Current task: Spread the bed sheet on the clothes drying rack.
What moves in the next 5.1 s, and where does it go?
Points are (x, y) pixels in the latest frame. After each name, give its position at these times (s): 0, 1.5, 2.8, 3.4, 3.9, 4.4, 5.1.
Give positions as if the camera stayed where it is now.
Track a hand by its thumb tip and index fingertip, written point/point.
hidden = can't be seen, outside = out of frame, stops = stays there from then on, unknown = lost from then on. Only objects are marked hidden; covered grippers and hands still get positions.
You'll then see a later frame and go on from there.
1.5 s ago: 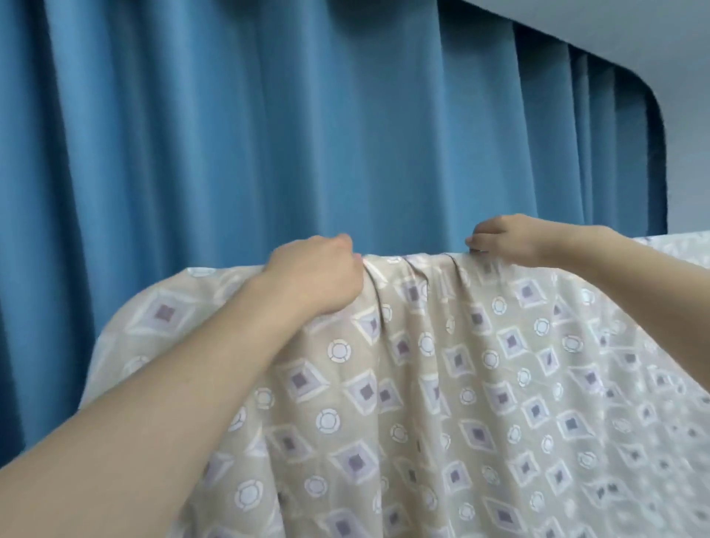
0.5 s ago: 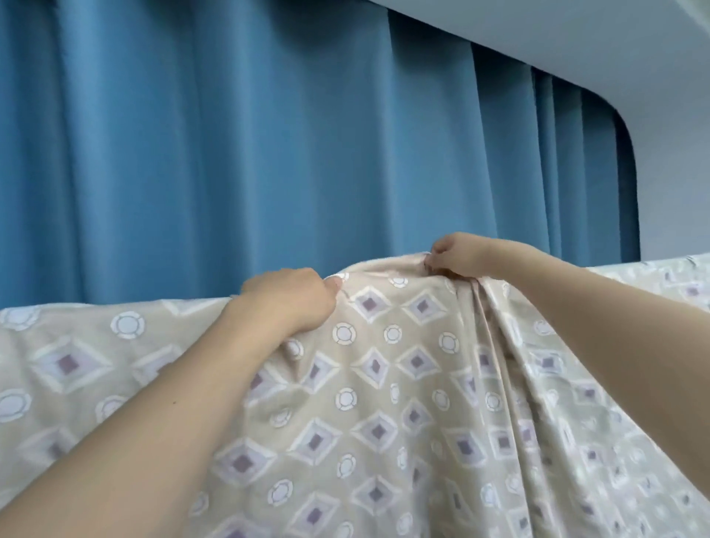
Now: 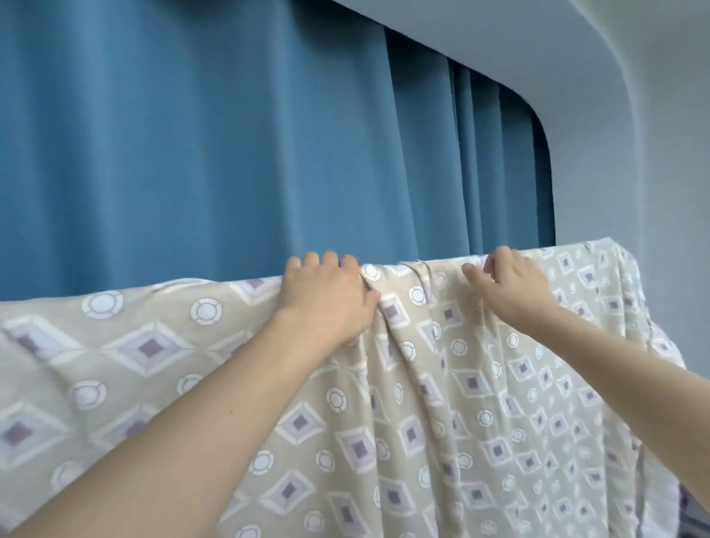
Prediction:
beige patterned bed sheet: (388, 394) (404, 371) (508, 319) (494, 328) (519, 337) (556, 318) (555, 295)
left hand: (372, 289)/(343, 271) (398, 263)/(372, 262) (491, 191)/(498, 191) (522, 235)/(505, 267) (565, 254)/(553, 245) (593, 241)/(592, 235) (575, 205)/(576, 206)
right hand: (466, 262)/(489, 278) (455, 245)/(467, 261) (530, 272)/(535, 275) (536, 245)/(532, 254) (577, 227)/(574, 246) (616, 272)/(613, 252) (614, 216)/(614, 221)

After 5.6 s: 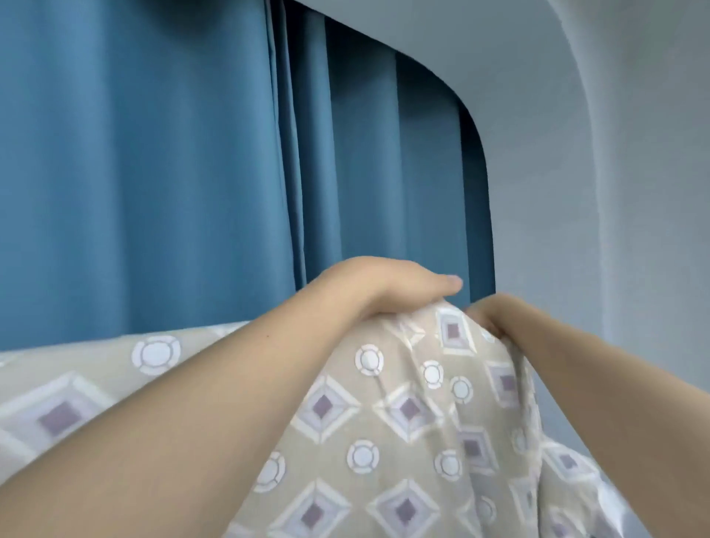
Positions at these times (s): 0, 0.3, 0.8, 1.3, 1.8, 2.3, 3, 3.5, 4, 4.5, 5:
beige patterned bed sheet: (322, 438) (322, 470) (334, 480) (348, 492) (332, 496) (301, 485) (247, 514) (205, 498) (344, 482) outside outside
left hand: (451, 291)/(427, 324) (444, 327)/(405, 322) (439, 326)/(404, 317) (437, 322)/(407, 320) (422, 321)/(404, 321) (360, 324)/(360, 336) (346, 318)/(290, 329) (436, 459)/(452, 382) outside outside outside
right hand: (453, 345)/(462, 353) (485, 346)/(479, 372) (527, 466)/(545, 475) outside (459, 383)/(497, 317) (454, 353)/(485, 376) (404, 287)/(423, 330) (510, 411)/(510, 361) outside outside outside

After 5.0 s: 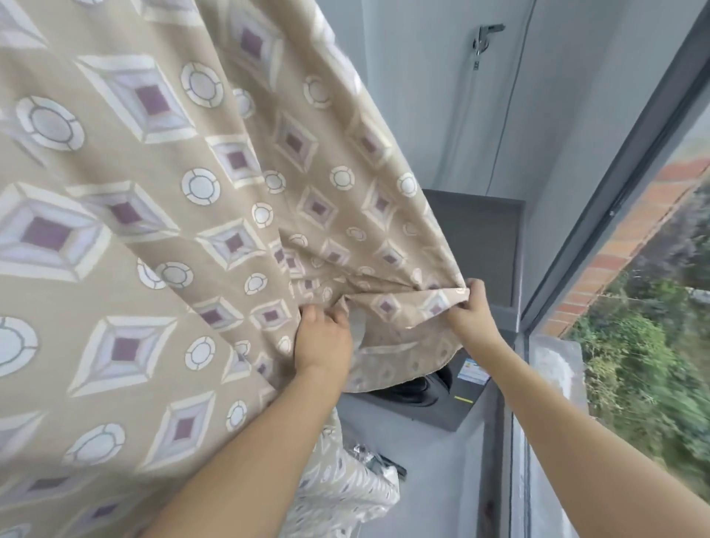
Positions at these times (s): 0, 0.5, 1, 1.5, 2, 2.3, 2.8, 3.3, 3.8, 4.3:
beige patterned bed sheet: (194, 250) (201, 272) (188, 269) (129, 260) outside hidden hidden hidden outside hidden
left hand: (334, 334)/(337, 294) (336, 400)/(338, 351) (329, 409)/(338, 378) (330, 363)/(334, 339) unknown
right hand: (447, 304)/(452, 293) (434, 324)/(426, 332) (406, 309)/(391, 302) (459, 300)/(473, 296) (154, 68)/(192, 64) outside unknown

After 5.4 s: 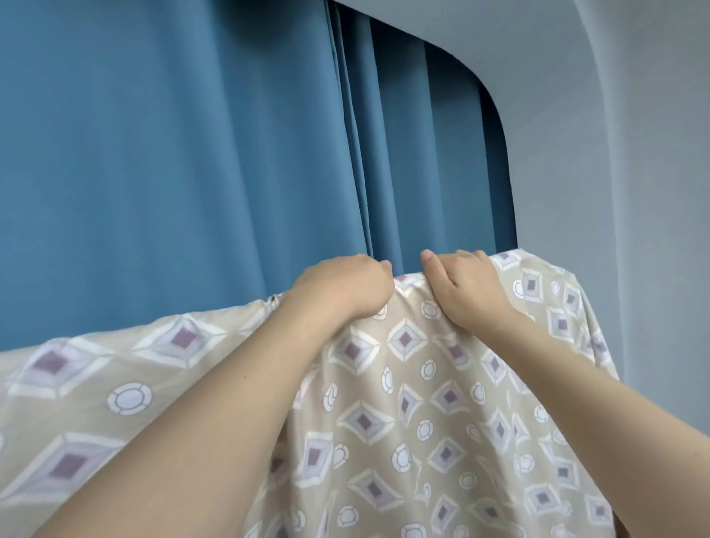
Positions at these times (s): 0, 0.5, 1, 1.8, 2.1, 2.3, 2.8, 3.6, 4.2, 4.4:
beige patterned bed sheet: (355, 416) (281, 439) (229, 458) outside outside outside outside hidden hidden hidden
left hand: (379, 263)/(369, 288) (227, 320)/(199, 332) (224, 286)/(209, 318) outside outside outside outside unknown
right hand: (425, 253)/(447, 288) (405, 256)/(414, 276) (271, 270)/(305, 312) outside/(20, 372) outside/(25, 373) outside outside outside unknown

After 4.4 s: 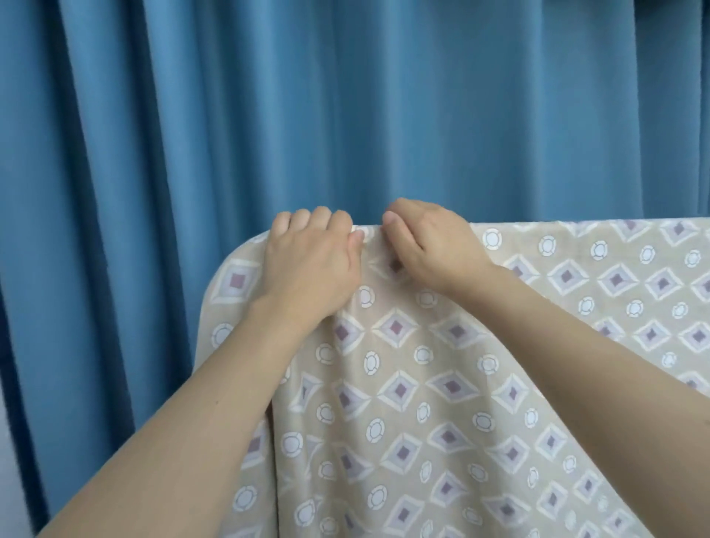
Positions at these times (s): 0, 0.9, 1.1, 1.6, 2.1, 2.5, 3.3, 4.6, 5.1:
beige patterned bed sheet: (455, 383) (347, 432) (336, 433) (379, 429) (394, 452) (346, 390) (408, 427) (384, 522) (401, 511)
left hand: (350, 230)/(331, 241) (155, 372)/(142, 402) (125, 299)/(129, 313) (187, 305)/(189, 323) (153, 472)/(157, 483) (132, 251)/(139, 260) (224, 273)/(222, 304) outside outside
right hand: (390, 213)/(404, 236) (266, 232)/(299, 241) (255, 263)/(289, 234) (290, 339)/(349, 344) (334, 317)/(332, 346) (379, 150)/(377, 194) (332, 196)/(353, 223) outside outside

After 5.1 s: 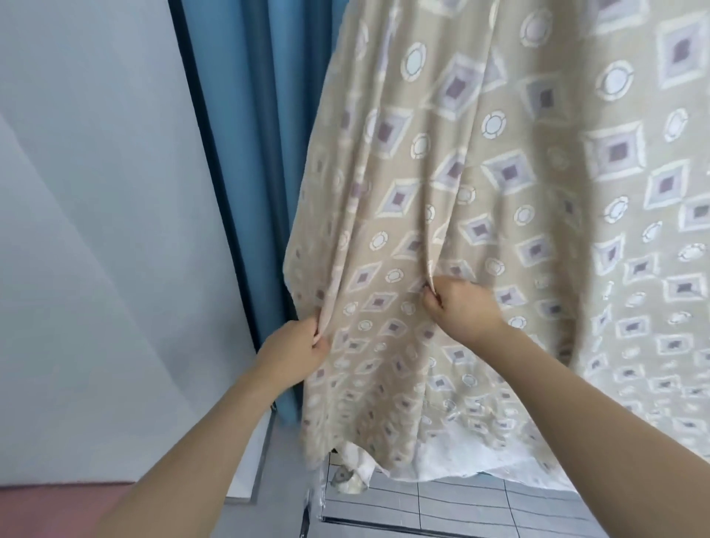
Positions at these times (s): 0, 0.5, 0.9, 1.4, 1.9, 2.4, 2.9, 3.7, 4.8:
beige patterned bed sheet: (510, 238) (524, 235) (525, 232) (576, 163) (597, 137) (613, 100) (634, 102) (604, 121) (624, 115)
left hand: (323, 336)/(319, 335) (374, 316)/(376, 308) (371, 317)/(370, 311) (390, 153)/(366, 173) outside outside outside outside outside
right hand: (426, 284)/(441, 301) (441, 315)/(443, 318) (441, 325)/(450, 330) (439, 196)/(458, 223) outside (469, 24)/(484, 60) (481, 50)/(498, 83) outside outside

